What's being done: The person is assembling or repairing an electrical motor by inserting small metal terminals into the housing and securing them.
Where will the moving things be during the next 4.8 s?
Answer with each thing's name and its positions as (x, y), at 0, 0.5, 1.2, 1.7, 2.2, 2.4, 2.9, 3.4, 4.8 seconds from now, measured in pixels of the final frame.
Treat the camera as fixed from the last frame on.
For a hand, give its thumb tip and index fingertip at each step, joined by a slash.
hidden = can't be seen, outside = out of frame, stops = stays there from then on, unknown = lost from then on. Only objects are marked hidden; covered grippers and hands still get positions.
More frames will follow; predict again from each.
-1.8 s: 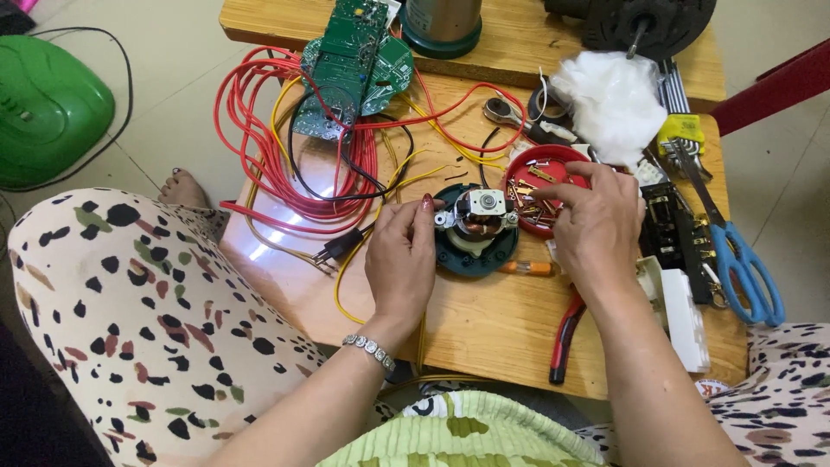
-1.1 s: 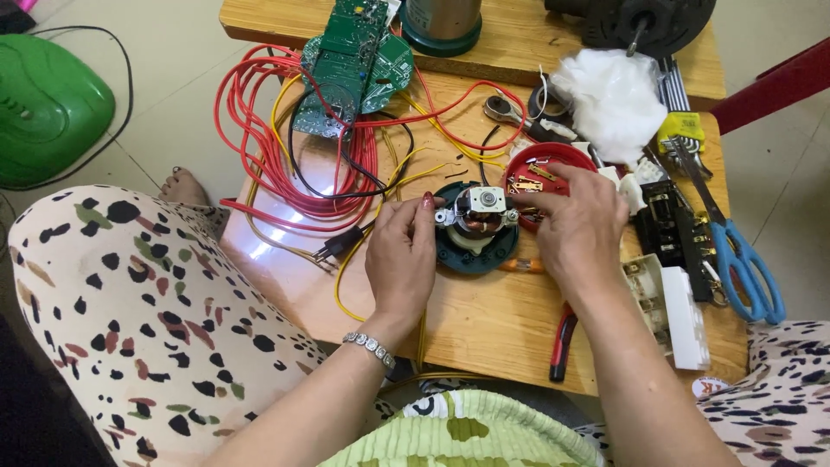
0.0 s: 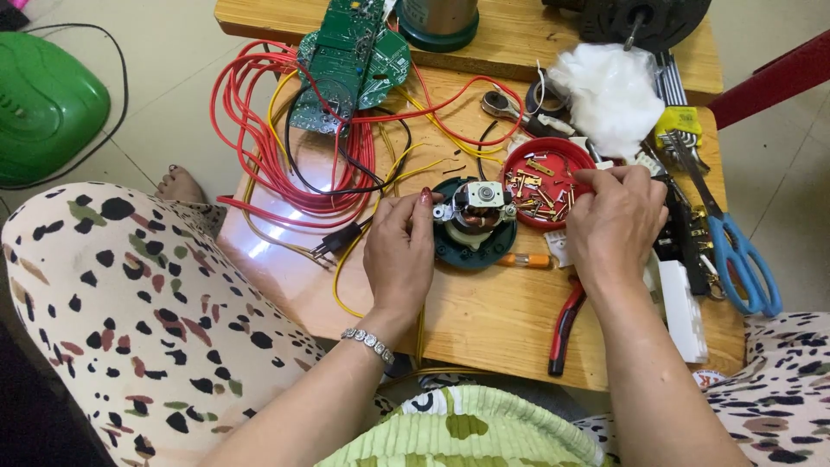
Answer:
right hand: (592, 197)/(577, 180) (569, 195)/(568, 185) (586, 198)/(556, 193) (593, 203)/(556, 197) (604, 207)/(554, 198) (610, 198)/(588, 180) (612, 198)/(592, 183) (601, 205)/(575, 211) (594, 204)/(571, 201)

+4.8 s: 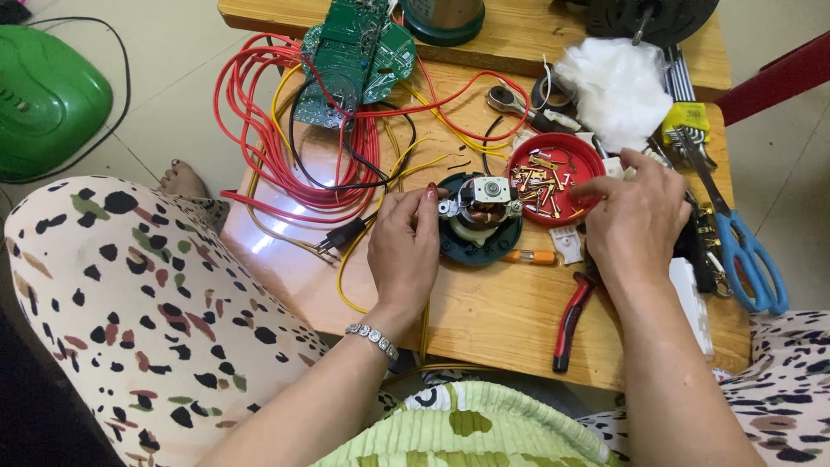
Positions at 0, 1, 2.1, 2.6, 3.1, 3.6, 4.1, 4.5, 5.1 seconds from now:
red round dish of brass terminals: (555, 179) (553, 180) (542, 167) stops
right hand: (597, 202)/(573, 199) (596, 199)/(589, 197) (597, 186)/(593, 167) (563, 194)/(565, 186) (602, 190)/(589, 172) (588, 184)/(591, 165) (581, 184)/(580, 181) stops

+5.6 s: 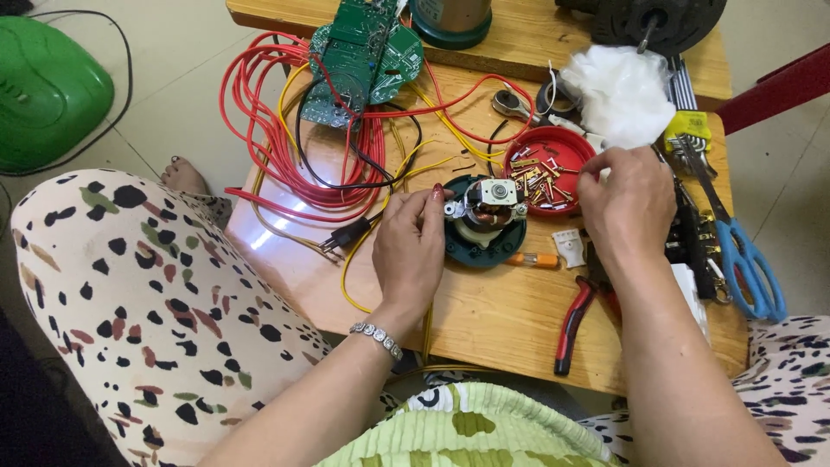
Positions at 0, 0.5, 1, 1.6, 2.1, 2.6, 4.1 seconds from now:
small silver-white terminal piece: hidden (584, 160) (564, 157) (537, 182) (494, 236) (490, 241) (535, 218)
left hand: (435, 192)/(450, 196) (437, 195)/(446, 200) (422, 187)/(436, 185) (456, 208)/(454, 196) (482, 244)/(468, 227) (484, 252)/(482, 238) (437, 215)/(438, 209)
right hand: (592, 180)/(589, 174) (594, 166)/(590, 153) (560, 157)/(563, 155) (532, 185)/(528, 196) (495, 234)/(491, 248) (490, 239)/(481, 246) (536, 213)/(519, 234)

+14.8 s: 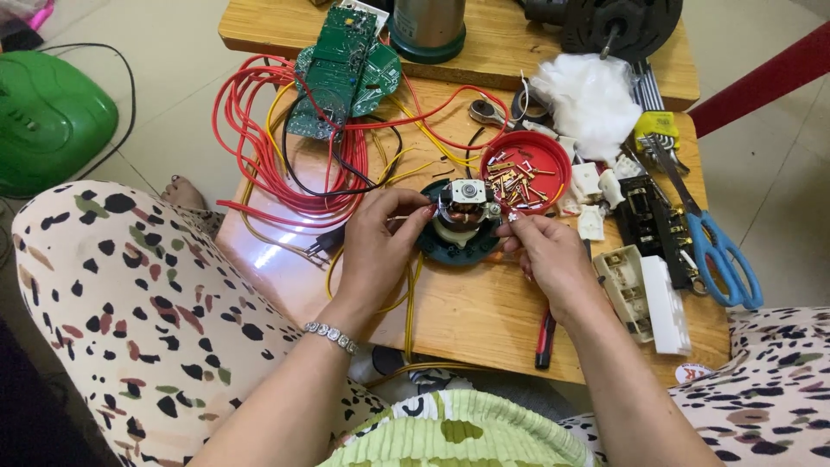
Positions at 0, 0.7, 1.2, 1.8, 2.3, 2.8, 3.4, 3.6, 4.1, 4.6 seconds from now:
left hand: (428, 213)/(429, 201) (425, 213)/(429, 201) (428, 211)/(427, 200) (430, 213)/(428, 204) (433, 213)/(426, 201) (436, 230)/(431, 193) (439, 231)/(434, 198) (431, 221)/(432, 199) stops

